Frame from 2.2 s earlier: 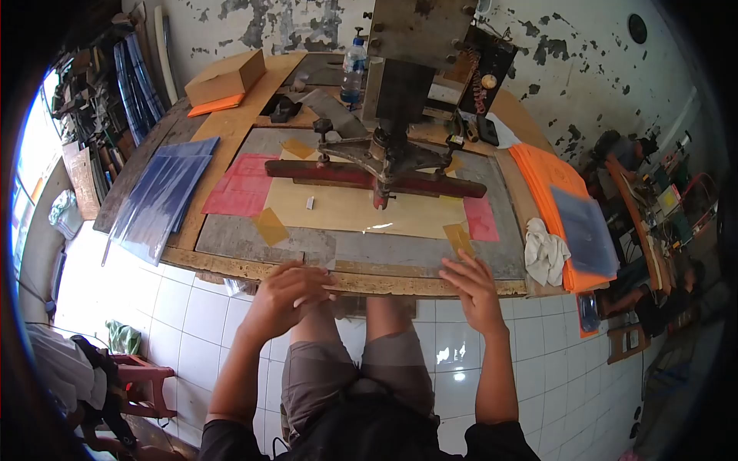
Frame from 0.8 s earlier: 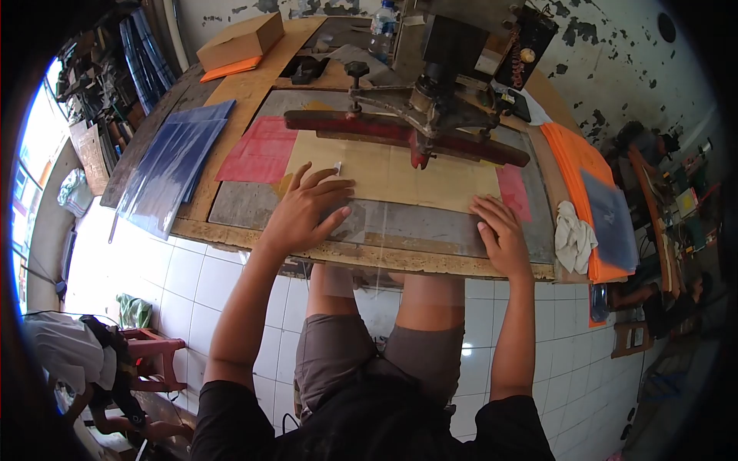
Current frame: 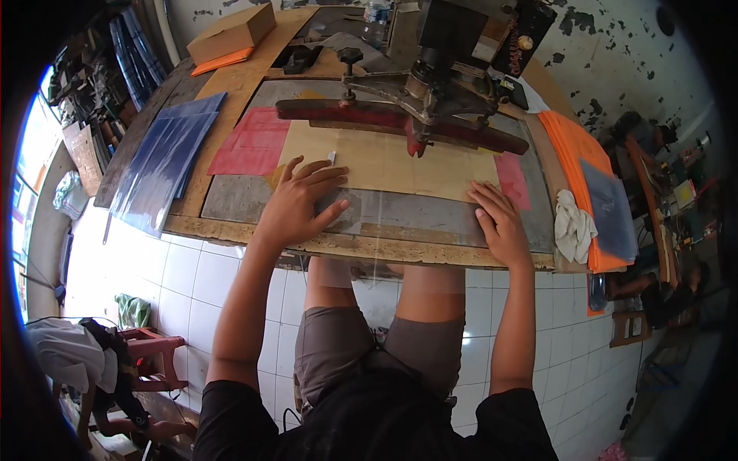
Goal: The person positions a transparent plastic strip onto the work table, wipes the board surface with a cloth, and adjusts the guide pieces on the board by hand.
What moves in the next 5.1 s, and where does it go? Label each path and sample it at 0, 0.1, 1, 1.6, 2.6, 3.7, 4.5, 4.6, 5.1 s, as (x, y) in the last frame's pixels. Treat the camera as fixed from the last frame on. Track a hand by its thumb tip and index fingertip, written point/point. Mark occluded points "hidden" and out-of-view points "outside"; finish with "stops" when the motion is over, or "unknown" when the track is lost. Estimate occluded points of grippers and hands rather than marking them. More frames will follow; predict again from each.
left hand: (344, 204)/(341, 183) (344, 203)/(342, 182) (343, 203)/(343, 181) (343, 204)/(343, 179) (343, 204)/(344, 180) (311, 247)/(285, 234) stops

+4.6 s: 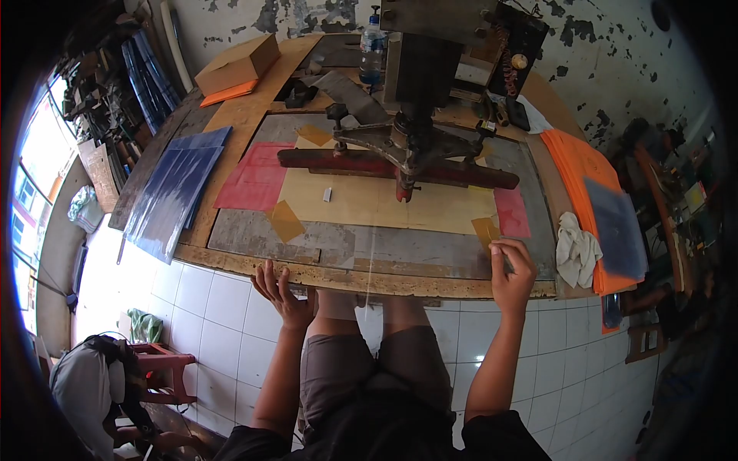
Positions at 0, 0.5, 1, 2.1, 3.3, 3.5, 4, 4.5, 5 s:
left hand: (310, 281)/(285, 268) (313, 281)/(284, 268) (311, 280)/(285, 268) (310, 281)/(285, 269) (307, 283)/(286, 267) (305, 283)/(286, 268) (306, 284)/(286, 268) (307, 284)/(287, 269) (307, 202)/(307, 186)
right hand: (496, 248)/(496, 246) (498, 246)/(498, 245) (499, 249)/(499, 248) (502, 254)/(499, 240) (499, 258)/(496, 244) (499, 258)/(495, 243) (499, 258)/(495, 243) (493, 253)/(493, 244) (475, 203)/(482, 185)

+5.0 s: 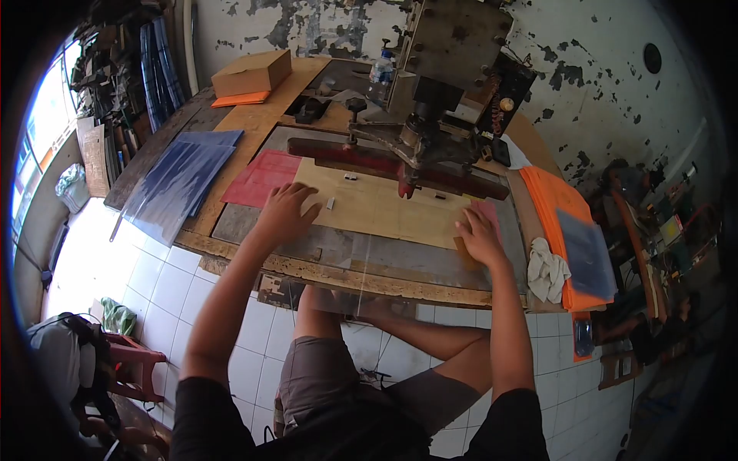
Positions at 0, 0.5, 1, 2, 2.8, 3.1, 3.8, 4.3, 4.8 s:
left hand: (314, 205)/(315, 192) (336, 190)/(338, 174) (337, 194)/(336, 176) (348, 214)/(359, 191) (367, 230)/(376, 199) (383, 235)/(388, 198) (372, 226)/(363, 193) (342, 218)/(341, 192) (341, 227)/(341, 221)
right hand: (458, 223)/(464, 208) (452, 215)/(457, 200) (449, 216)/(452, 200) (440, 221)/(440, 209) (418, 233)/(416, 207) (416, 234)/(414, 207) (430, 235)/(434, 207) (452, 235)/(458, 218) (446, 243)/(445, 225)

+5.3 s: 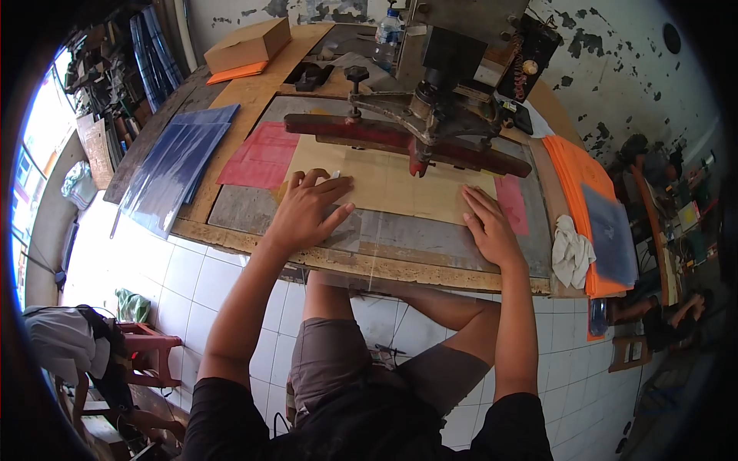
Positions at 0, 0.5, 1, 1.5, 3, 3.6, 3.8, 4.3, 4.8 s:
left hand: (350, 207)/(346, 184) (349, 208)/(347, 182) (348, 206)/(345, 185) (347, 203)/(346, 186) (306, 250)/(304, 226) (307, 267)/(292, 239) stops
right hand: (466, 214)/(466, 192) (469, 212)/(469, 192) (470, 214)/(469, 197) (470, 215)/(469, 197) (483, 237)/(485, 223) (488, 238)/(490, 226) stops

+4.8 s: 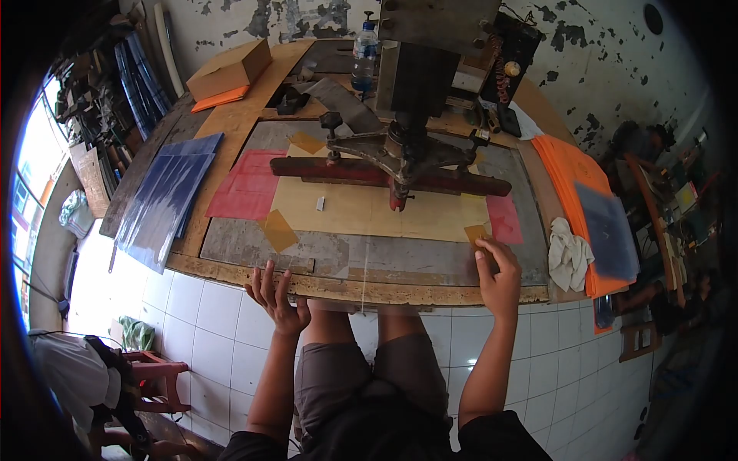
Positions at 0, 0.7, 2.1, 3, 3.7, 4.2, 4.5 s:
transparent plastic sheet: (368, 244) (367, 246) (362, 280) (387, 270) (397, 265) (389, 258) (390, 257)
white cloth: (568, 255) (568, 255) (568, 255) (561, 252) (385, 275) (377, 201) (369, 204)
left hand: (301, 295)/(283, 270) (301, 295)/(285, 271) (301, 296)/(289, 273) (303, 300)/(287, 271) (352, 322)/(354, 291) stops
right hand: (480, 253)/(481, 243) (480, 252)/(482, 243) (450, 306)/(431, 287) (558, 259)/(579, 232) (409, 286)/(397, 265) (375, 222)/(371, 198) (366, 224)/(359, 201)

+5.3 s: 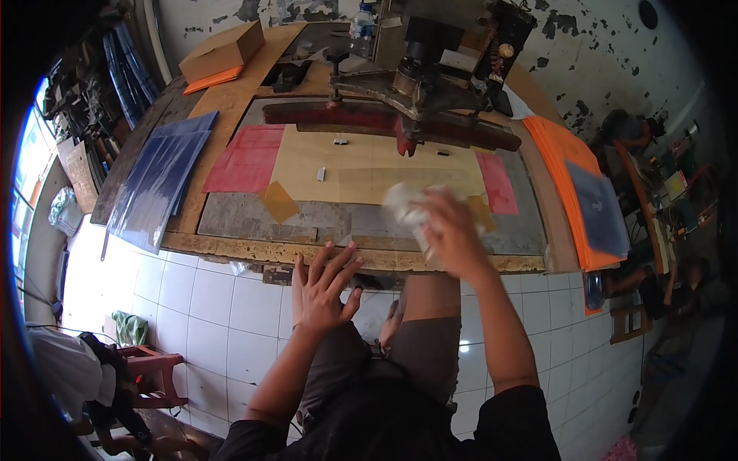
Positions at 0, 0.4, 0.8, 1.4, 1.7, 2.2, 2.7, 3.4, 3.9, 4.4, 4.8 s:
transparent plastic sheet: (394, 226) (393, 225) (389, 226) (395, 227) (394, 229) (394, 229) (394, 207) (428, 18) (448, 2) (443, 0) (450, 2)
white cloth: (415, 207) (381, 220) (438, 196) (487, 218) (420, 254) (572, 212) stops
left hand: (358, 288)/(359, 259) (359, 287)/(358, 260) (358, 286)/(359, 260) (356, 286)/(358, 261) (358, 286)/(356, 261) (358, 274)/(354, 256) (356, 195)/(358, 170) outside outside outside outside
right hand: (430, 229)/(420, 205) (389, 240)/(374, 217) (437, 216)/(426, 196) (475, 239)/(478, 214) (425, 278)/(411, 257) (504, 204)/(505, 183) (443, 210)/(445, 183) (568, 49)/(586, 29) (591, 34)/(607, 17) (589, 50)/(603, 44) (567, 49)/(580, 22)

